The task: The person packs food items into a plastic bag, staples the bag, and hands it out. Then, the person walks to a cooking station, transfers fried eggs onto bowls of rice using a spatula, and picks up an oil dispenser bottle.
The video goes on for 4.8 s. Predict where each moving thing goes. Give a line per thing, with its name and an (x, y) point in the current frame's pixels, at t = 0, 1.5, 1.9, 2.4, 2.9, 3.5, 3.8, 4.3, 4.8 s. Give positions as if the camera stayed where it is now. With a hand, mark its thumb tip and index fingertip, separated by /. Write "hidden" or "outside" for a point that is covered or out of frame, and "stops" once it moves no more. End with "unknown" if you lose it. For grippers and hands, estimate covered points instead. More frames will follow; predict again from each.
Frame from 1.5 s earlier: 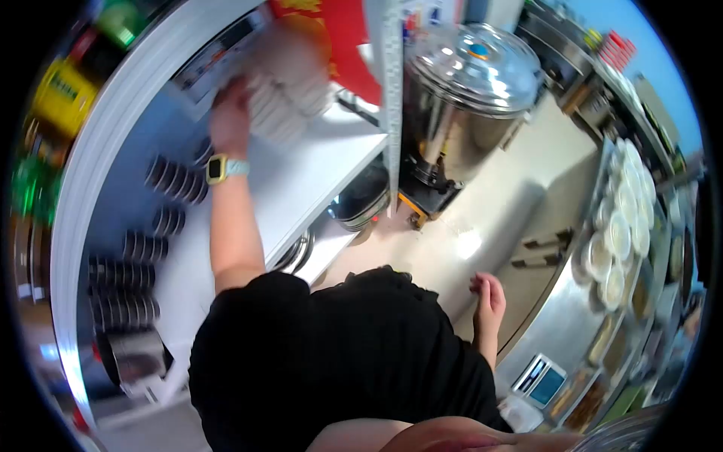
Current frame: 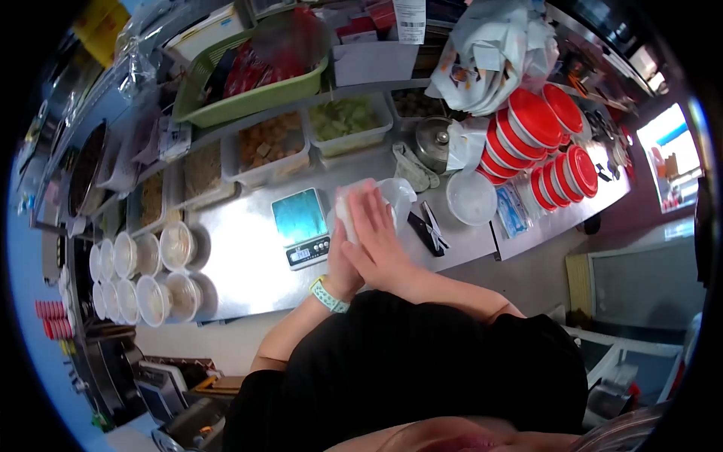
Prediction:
translucent white plastic bag: (395, 200) (356, 219) (354, 223) (368, 220) (364, 236) (353, 256) stops
clear rectangular box of rice: (357, 209) (366, 226) (355, 227) (367, 227) stops
left hand: (334, 217)/(360, 194) (334, 240)/(336, 240) (326, 247)/(329, 239) (335, 249)/(333, 244) (329, 248)/(325, 243) (288, 371)/(280, 361) outside outside outside
right hand: (344, 247)/(358, 194) (392, 240)/(361, 232) (366, 237)/(348, 225) (388, 235)/(385, 237) (383, 261)/(384, 266) (360, 282)/(360, 277) (346, 313)/(349, 308) (351, 449)/(355, 444) (360, 451)/(360, 448)

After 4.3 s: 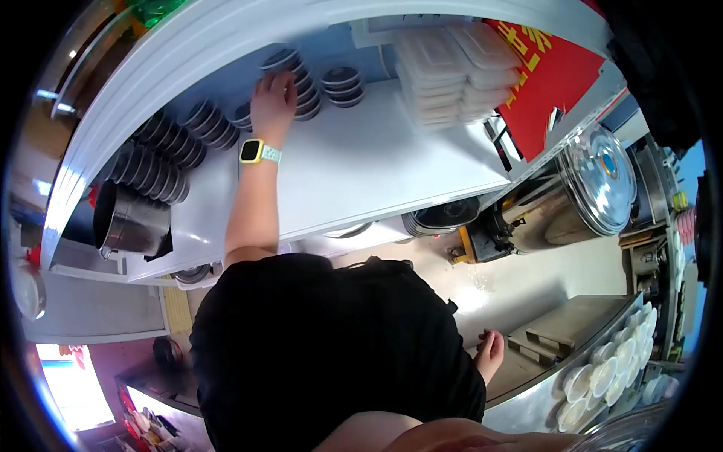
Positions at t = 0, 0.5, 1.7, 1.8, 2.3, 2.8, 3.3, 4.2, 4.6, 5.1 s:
round lidded cup of brown sauce: (279, 66) (324, 84) outside outside outside stops
left hand: (290, 84)/(288, 73) (326, 84)/(333, 70) outside outside outside outside outside outside outside outside
right hand: (492, 333)/(485, 332) (486, 340)/(483, 337) outside outside outside outside outside outside outside outside

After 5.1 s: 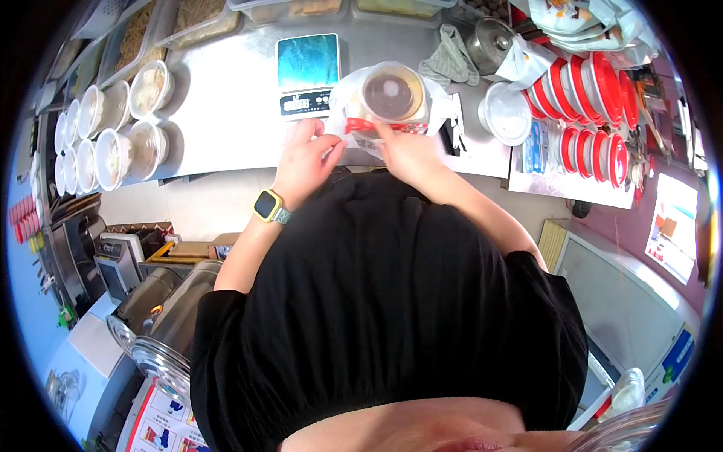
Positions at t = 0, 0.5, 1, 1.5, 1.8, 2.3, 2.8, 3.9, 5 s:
translucent white plastic bag: (387, 107) (383, 105) (380, 101) (386, 102) (396, 97) (390, 98) (388, 112) (392, 122) (397, 128)
round lidded cup of brown sauce: (392, 93) (392, 93) (392, 93) (391, 94) (391, 101) (392, 97) (394, 127) hidden (397, 134)
red utensil packet: (378, 127) (366, 138) (373, 129) (377, 126) (379, 133) (385, 130) hidden hidden hidden
left hand: (338, 150)/(335, 143) (334, 112)/(334, 104) (341, 118)/(337, 91) (318, 93)/(324, 97) (356, 76)/(358, 76) (363, 102)/(369, 91) (371, 91)/(380, 63) (392, 130)/(390, 115) (375, 118)/(383, 112)
right hand: (385, 146)/(380, 125) (380, 158)/(363, 139) (372, 153)/(365, 138) (449, 105)/(440, 102) (452, 97)/(444, 88) (418, 101)/(418, 92) (394, 104)/(383, 90) (391, 101)/(396, 96) (413, 105)/(411, 93)

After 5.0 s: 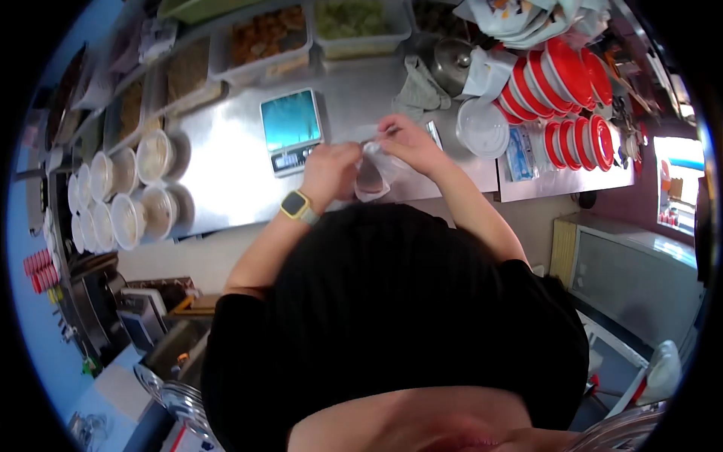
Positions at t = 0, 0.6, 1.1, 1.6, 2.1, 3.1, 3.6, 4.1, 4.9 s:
translucent white plastic bag: (373, 169) (365, 165) (368, 168) (368, 154) (373, 153) (368, 157) (368, 161) (365, 161) (362, 147)
left hand: (352, 164)/(357, 158) (357, 158)/(350, 149) (359, 157)/(352, 151) (358, 157)/(351, 161) (368, 137)/(354, 129) (342, 162)/(332, 168) (340, 166)/(331, 171) (334, 160)/(338, 169) (357, 172)/(348, 127)
right hand: (381, 147)/(378, 136) (369, 160)/(361, 144) (370, 161)/(363, 144) (372, 169)/(375, 159) (383, 154)/(378, 158) (392, 144)/(391, 155) (395, 170)/(400, 170) (402, 153)/(408, 164) (362, 168)/(358, 176)

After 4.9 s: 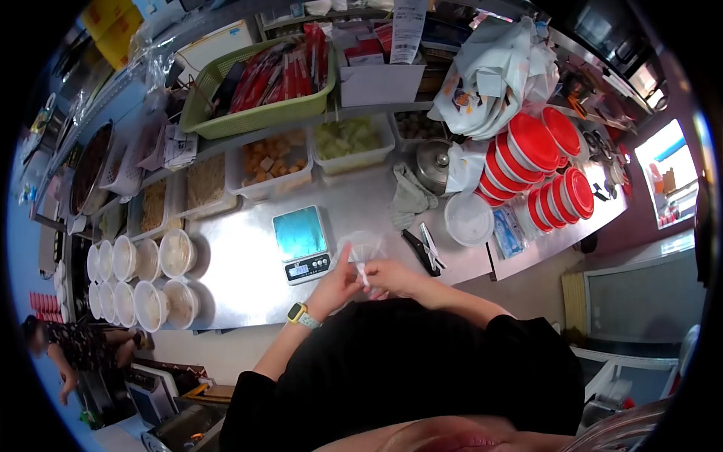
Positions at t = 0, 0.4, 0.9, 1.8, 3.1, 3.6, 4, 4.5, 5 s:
translucent white plastic bag: (361, 258) (360, 263) (358, 272) (361, 274) (391, 245) (382, 257) (379, 257) (371, 264) (369, 266)
printed paper receipt: hidden hidden hidden hidden (549, 70) (554, 61) (575, 122) (371, 305) (370, 297)
left hand: (359, 281)/(348, 244) (361, 288)/(361, 264) (348, 294)/(344, 287) (341, 296)/(334, 273) (367, 288)/(361, 286) (367, 288)/(359, 283) (367, 286)/(361, 280) (350, 291)/(354, 282) (358, 288)/(355, 281)
right hand: (362, 277)/(360, 283) (360, 287)/(364, 288) (377, 283)/(381, 281) (417, 35)/(426, 38) (554, 78)/(550, 69) (547, 64)/(545, 54) (572, 128)/(564, 125) (371, 303)/(374, 306) (418, 259)/(424, 246)

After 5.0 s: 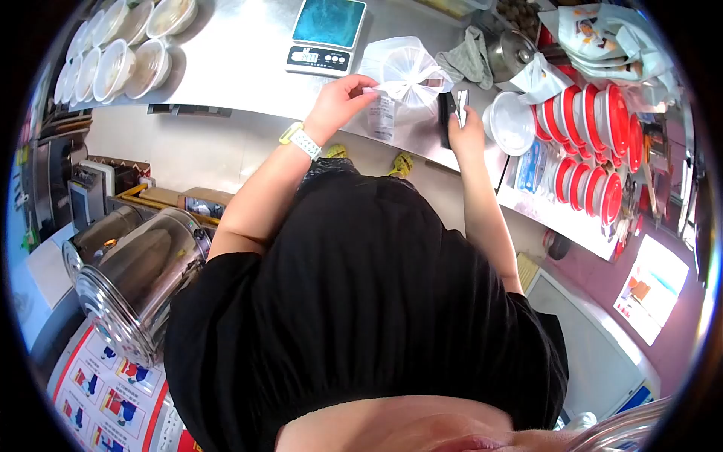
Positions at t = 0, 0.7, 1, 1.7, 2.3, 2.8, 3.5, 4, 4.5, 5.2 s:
translucent white plastic bag: (403, 79) (389, 73) (383, 73) (387, 74) (412, 77) (411, 78) (398, 75) stops
black and silver stapler: (453, 115) (415, 74) (397, 65) (399, 56) (454, 115) (450, 113) (460, 111) stops
left hand: (375, 97)/(374, 88) (375, 94)/(371, 91) (371, 92)/(366, 89) (369, 91)/(367, 85) (396, 87)/(401, 76) (393, 76)/(393, 70) (381, 89)/(377, 84) (384, 93)/(382, 87) (382, 92)/(382, 91) (383, 87)/(379, 84)
right hand: (450, 116)/(462, 109) (402, 77)/(414, 40) (370, 85)/(385, 44) (378, 62)/(393, 42) (443, 117)/(464, 111) (444, 113)/(470, 103) (412, 76)/(411, 77) (405, 83)/(405, 75) (391, 76)/(405, 83) (405, 82)/(407, 86)

